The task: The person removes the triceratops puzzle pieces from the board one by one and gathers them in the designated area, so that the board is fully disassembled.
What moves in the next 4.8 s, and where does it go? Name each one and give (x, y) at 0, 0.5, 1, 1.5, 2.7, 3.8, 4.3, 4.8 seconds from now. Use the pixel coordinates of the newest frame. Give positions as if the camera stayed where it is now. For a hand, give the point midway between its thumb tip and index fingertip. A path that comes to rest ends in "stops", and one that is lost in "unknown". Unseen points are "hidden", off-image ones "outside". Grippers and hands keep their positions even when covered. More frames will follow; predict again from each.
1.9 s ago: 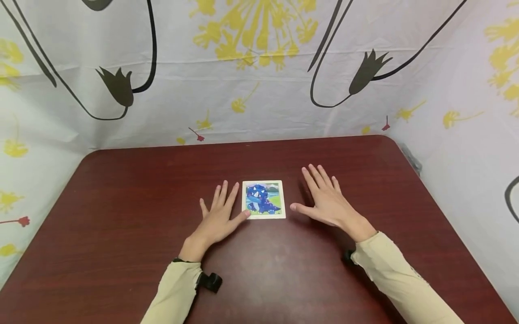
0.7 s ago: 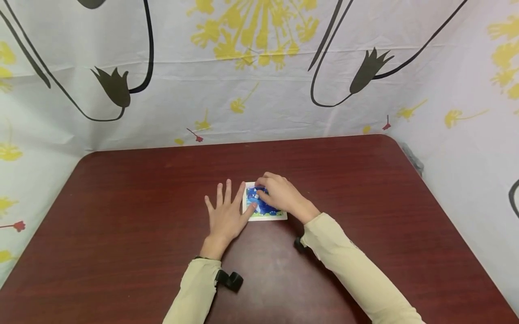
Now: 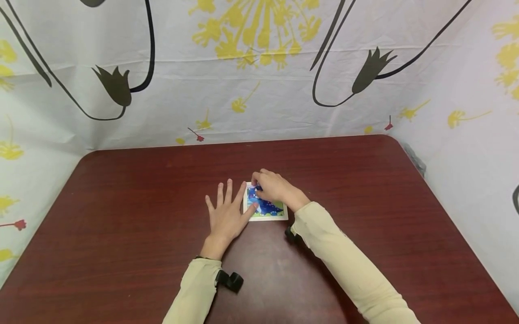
pink and blue corner puzzle piece: (253, 191) (253, 191) (253, 190) (253, 190) (278, 179) (292, 184) (290, 185) hidden
right hand: (259, 189) (258, 190) (259, 191) (259, 190) (283, 179) (299, 184) (298, 182) (284, 183)

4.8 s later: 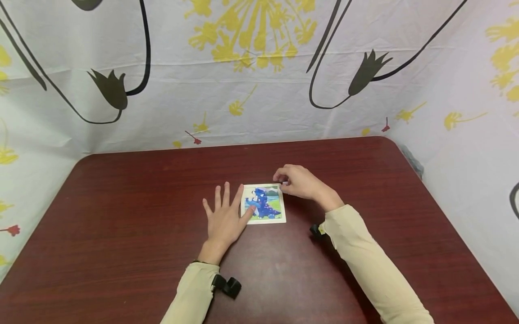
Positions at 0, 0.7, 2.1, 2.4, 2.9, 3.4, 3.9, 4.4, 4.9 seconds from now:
blue dinosaur frill puzzle piece with pink edge: (262, 193) (262, 193) (261, 192) (261, 192) (261, 192) (261, 192) (267, 186) (289, 180) (300, 180)
right hand: (282, 185) (263, 196) (264, 195) (265, 193) (265, 193) (265, 192) (273, 186) (296, 180) (309, 181)

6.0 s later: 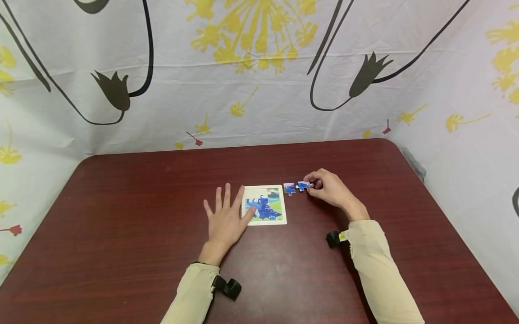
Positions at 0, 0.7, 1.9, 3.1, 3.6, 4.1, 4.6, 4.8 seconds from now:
gray-green landscape corner puzzle piece: (273, 193) (273, 193) (273, 194) (275, 192) (274, 192) (289, 181) (316, 176) (319, 178)
right hand: (312, 186) (312, 185) (277, 197) (276, 197) (279, 192) (295, 180) (324, 176) (326, 178)

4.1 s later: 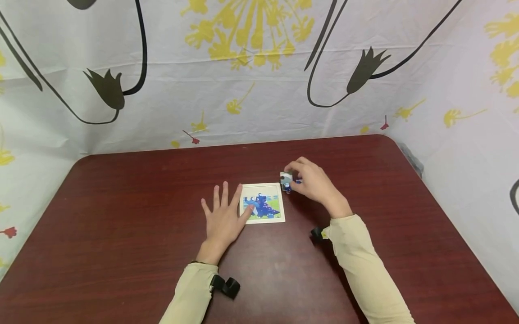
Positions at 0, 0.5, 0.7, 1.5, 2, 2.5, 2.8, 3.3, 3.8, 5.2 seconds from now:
gray-green landscape corner puzzle piece: (286, 179) (314, 174) (317, 176) (319, 182) stops
right hand: (293, 178) (321, 173) (324, 176) (326, 181) (326, 178) (277, 191) (258, 202) stops

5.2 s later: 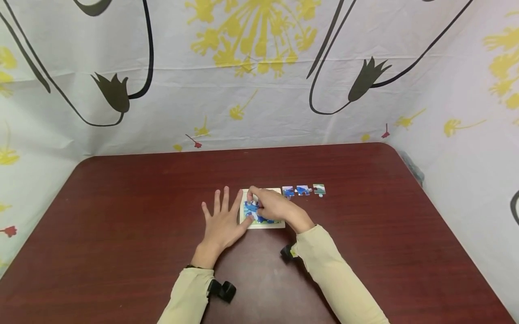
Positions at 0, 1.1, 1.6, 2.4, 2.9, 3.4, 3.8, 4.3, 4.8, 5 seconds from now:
light blue dinosaur face puzzle piece: (251, 207) (257, 194) (280, 197) (290, 205) (292, 206) (292, 205) (292, 205) hidden hidden hidden
right hand: (259, 206) (265, 193) (289, 197) (299, 204) (301, 205) (301, 203) (301, 202) (284, 202) (269, 207) (269, 208)

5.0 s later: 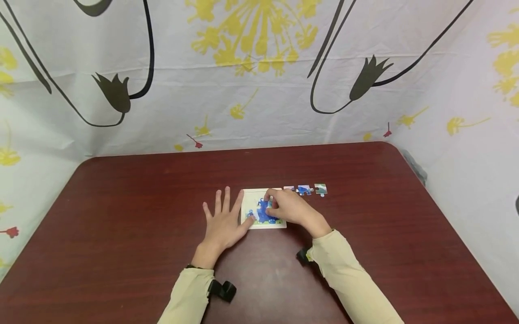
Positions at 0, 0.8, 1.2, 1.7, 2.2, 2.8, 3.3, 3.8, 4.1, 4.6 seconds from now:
dark blue dinosaur body puzzle piece: (264, 207) (264, 206) (263, 206) (263, 206) (289, 192) (309, 203) (308, 204) (307, 205) (308, 205) hidden
right hand: (270, 207) (269, 207) (269, 208) (269, 206) (295, 194) (318, 202) (317, 204) (316, 204) (316, 204) (300, 203)

